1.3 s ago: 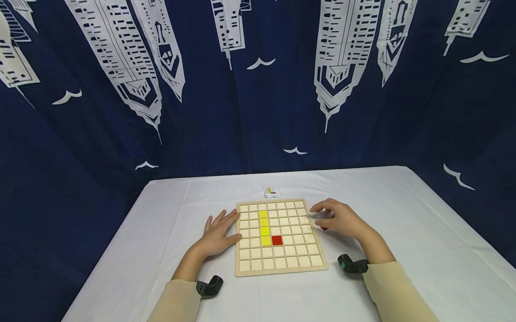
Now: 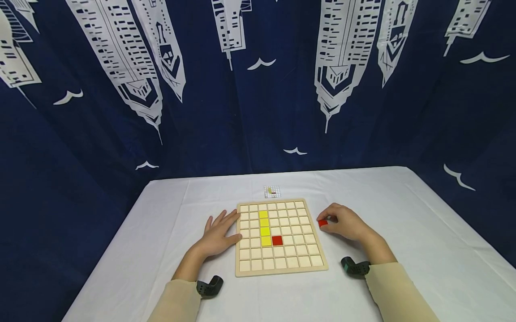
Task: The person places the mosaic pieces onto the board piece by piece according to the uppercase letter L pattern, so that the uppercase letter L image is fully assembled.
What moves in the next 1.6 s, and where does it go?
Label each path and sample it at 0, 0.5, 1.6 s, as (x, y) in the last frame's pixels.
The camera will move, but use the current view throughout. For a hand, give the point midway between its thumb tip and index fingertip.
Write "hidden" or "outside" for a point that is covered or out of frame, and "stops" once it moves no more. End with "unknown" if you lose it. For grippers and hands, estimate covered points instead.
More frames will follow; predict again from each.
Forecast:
red square mosaic tile: (322, 223) (322, 220) (293, 231)
right hand: (325, 224) (325, 223) (295, 234)

